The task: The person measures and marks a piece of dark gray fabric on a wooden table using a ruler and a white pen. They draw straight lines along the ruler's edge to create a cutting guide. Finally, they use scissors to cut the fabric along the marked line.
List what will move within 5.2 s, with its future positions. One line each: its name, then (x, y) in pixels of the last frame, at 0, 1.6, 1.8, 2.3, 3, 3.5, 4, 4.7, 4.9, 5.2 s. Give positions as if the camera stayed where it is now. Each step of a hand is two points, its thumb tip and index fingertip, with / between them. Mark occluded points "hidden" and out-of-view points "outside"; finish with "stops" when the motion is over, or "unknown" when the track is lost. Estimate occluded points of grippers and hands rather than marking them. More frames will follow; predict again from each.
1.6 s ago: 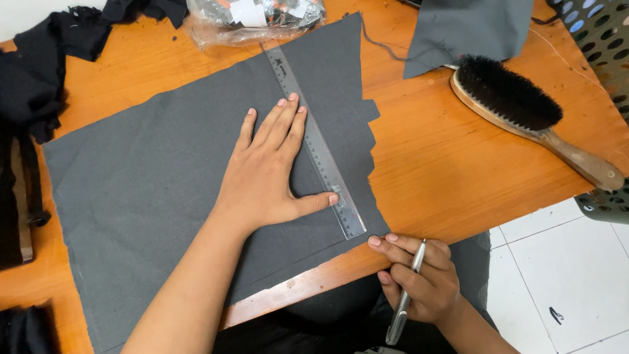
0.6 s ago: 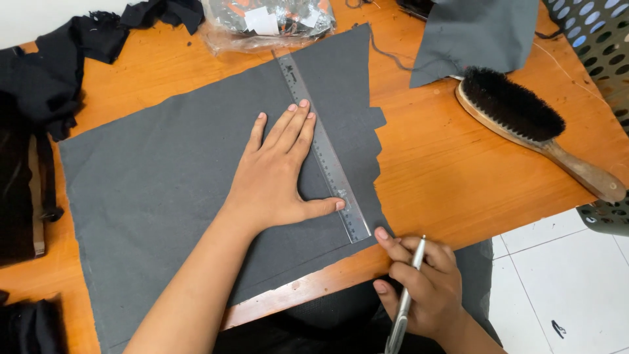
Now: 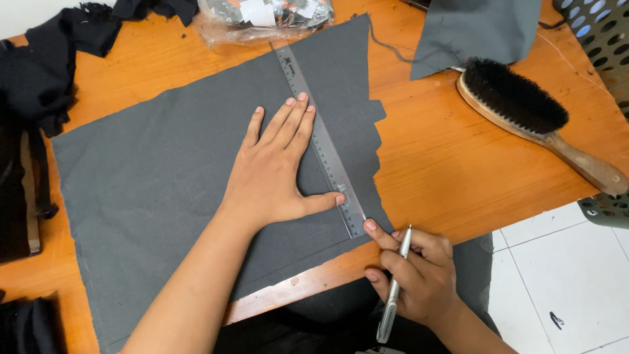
clear plastic ruler: (320, 143) (330, 163) (330, 155) stops
silver-white pen: (395, 285) (406, 290) (406, 297) (401, 297) (400, 294) (401, 295) (400, 297) (414, 312) stops
left hand: (344, 199)/(313, 107) (342, 205)/(320, 146) (342, 209)/(318, 117) (346, 213)/(319, 117) (348, 216)/(319, 116) (348, 217)/(319, 118) unknown
right hand: (369, 269)/(383, 266) (369, 280)/(383, 249) (372, 282)/(383, 252) (373, 281)/(381, 268) (372, 277)/(378, 252) (372, 277)/(382, 249) (375, 277)/(380, 262) (393, 288)/(391, 270) stops

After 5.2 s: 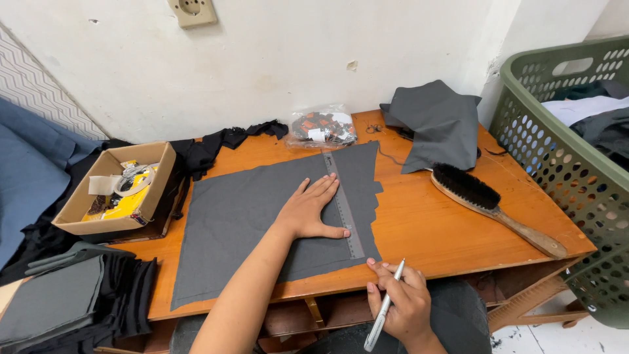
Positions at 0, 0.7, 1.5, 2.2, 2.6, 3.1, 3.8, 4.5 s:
silver-white pen: (385, 305) (385, 306) (375, 292) (372, 291) (373, 291) (378, 293) stops
right hand: (371, 281)/(371, 263) (371, 283)/(376, 289) (360, 280)/(366, 257) (360, 276)/(362, 254) (359, 275)/(369, 281) (358, 279)/(370, 277) (358, 275)/(379, 284) (359, 276)/(378, 285)

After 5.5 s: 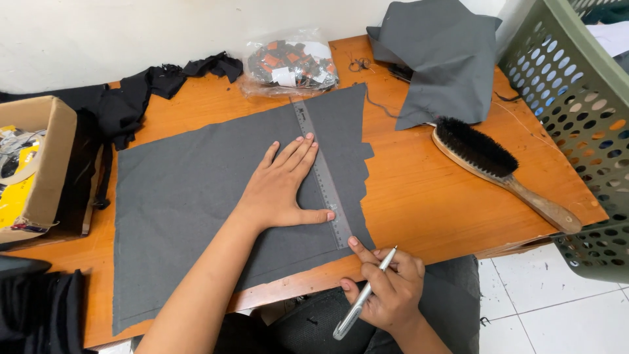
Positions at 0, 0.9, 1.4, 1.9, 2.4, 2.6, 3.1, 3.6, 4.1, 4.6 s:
silver-white pen: (366, 292) (365, 287) (407, 196) (346, 104) (349, 109) (354, 115) (340, 133) stops
left hand: (333, 218)/(316, 144) (323, 183)/(312, 139) (325, 183)/(311, 127) (323, 178)/(303, 118) (321, 181)/(302, 120) (322, 180)/(302, 118) (322, 181)/(302, 119) stops
right hand: (341, 279)/(362, 279) (340, 271)/(362, 278) (374, 177)/(355, 184) (326, 108)/(326, 112) (332, 111)/(330, 121) (332, 96)/(322, 101) (325, 131)/(325, 123) (326, 138)/(332, 126) (321, 143)/(330, 125) (318, 146)/(327, 124)

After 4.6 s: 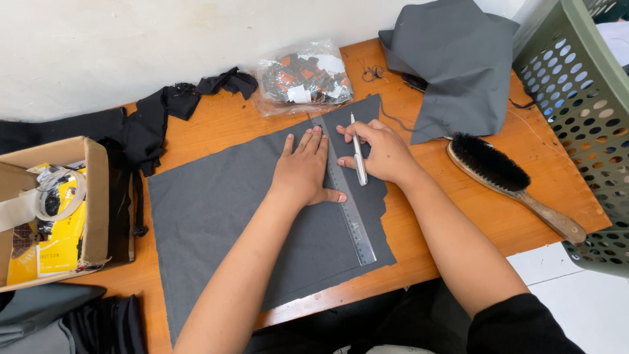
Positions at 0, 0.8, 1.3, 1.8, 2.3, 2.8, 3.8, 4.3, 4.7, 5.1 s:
silver-white pen: (358, 151) (410, 120) (426, 121) (372, 143) (374, 145) (362, 141) (372, 135) (368, 135) (373, 144) (349, 104)
right hand: (339, 165)/(347, 143) (386, 113)/(409, 106) (414, 97)/(398, 100) (348, 145)/(346, 144) (353, 144)/(347, 148) (340, 148)/(348, 134) (352, 132)/(348, 123) (346, 137)/(348, 144) (346, 148)/(354, 156) (330, 111)/(338, 118)

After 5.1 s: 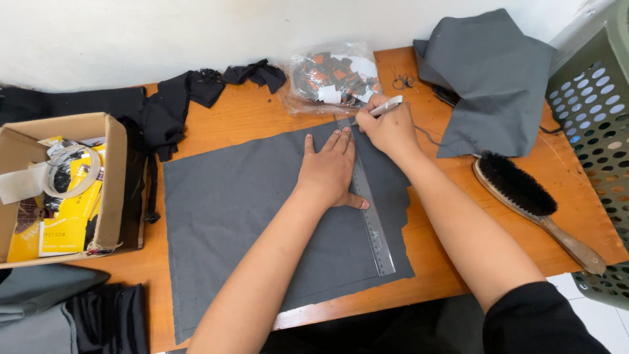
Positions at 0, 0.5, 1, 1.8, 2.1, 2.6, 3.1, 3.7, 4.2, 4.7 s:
clear plastic ruler: (364, 192) (365, 194) (365, 196) (363, 194) (364, 194) (364, 193) (364, 193) (361, 192) (360, 195) (322, 236)
silver-white pen: (379, 110) (386, 130) (374, 106) (435, 259) (437, 271) (438, 268) (430, 244) (383, 126) (377, 94) (418, 178)
left hand: (366, 209)/(353, 141) (365, 209)/(352, 141) (368, 210)/(352, 142) (365, 209)/(351, 141) (366, 209)/(351, 142) (368, 208)/(352, 137) (367, 210)/(352, 143) (364, 210)/(351, 142) (366, 208)/(351, 142) (327, 239)/(306, 172)
right hand: (359, 115)/(366, 123) (367, 132)/(373, 141) (361, 107)/(367, 117) (407, 247)/(420, 267) (410, 256)/(426, 279) (410, 262)/(437, 278) (406, 243)/(422, 260) (364, 137)/(379, 150) (354, 89)/(356, 103) (402, 176)/(405, 170)

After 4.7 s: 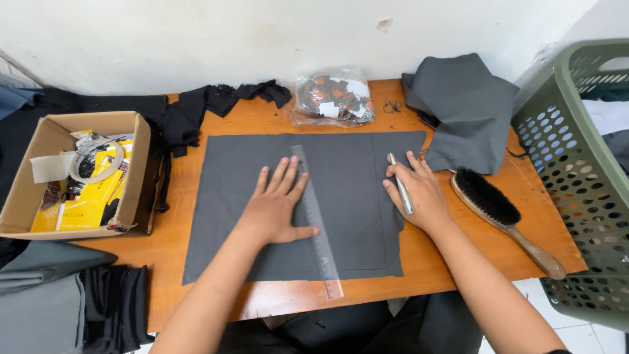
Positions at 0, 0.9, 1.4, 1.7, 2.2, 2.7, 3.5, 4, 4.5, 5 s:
clear plastic ruler: (316, 216) (260, 270) (206, 250) (184, 247) (187, 233) stops
silver-white pen: (401, 185) (419, 204) (425, 180) (426, 183) (416, 187) (411, 182) (398, 184) stops
flat dark gray fabric panel: (303, 203) (303, 218) (325, 202) (330, 202) (301, 213) (297, 205) stops
wooden brush with black bristles: (497, 214) (497, 214) (497, 214) (497, 214) (497, 214) (497, 214) (497, 214) (472, 222) stops
small thread snips: hidden hidden hidden hidden hidden hidden hidden (473, 177) (461, 172) (459, 190)
left hand: (319, 233)/(304, 175) (266, 272)/(234, 221) (213, 257)/(197, 210) (224, 254)/(229, 220) (208, 239)/(201, 229) (190, 238)/(190, 212) (207, 243)/(192, 213) (203, 239)/(191, 215) (207, 246)/(207, 227) (208, 245)/(206, 226)
right hand: (388, 184)/(390, 179) (393, 201)/(398, 203) (404, 186)/(415, 176) (406, 184)/(416, 181) (392, 193)/(404, 182) (418, 183)/(395, 172) (535, 231)/(546, 215) (498, 231)/(492, 209) (467, 178)/(465, 167) (521, 154)/(523, 138)

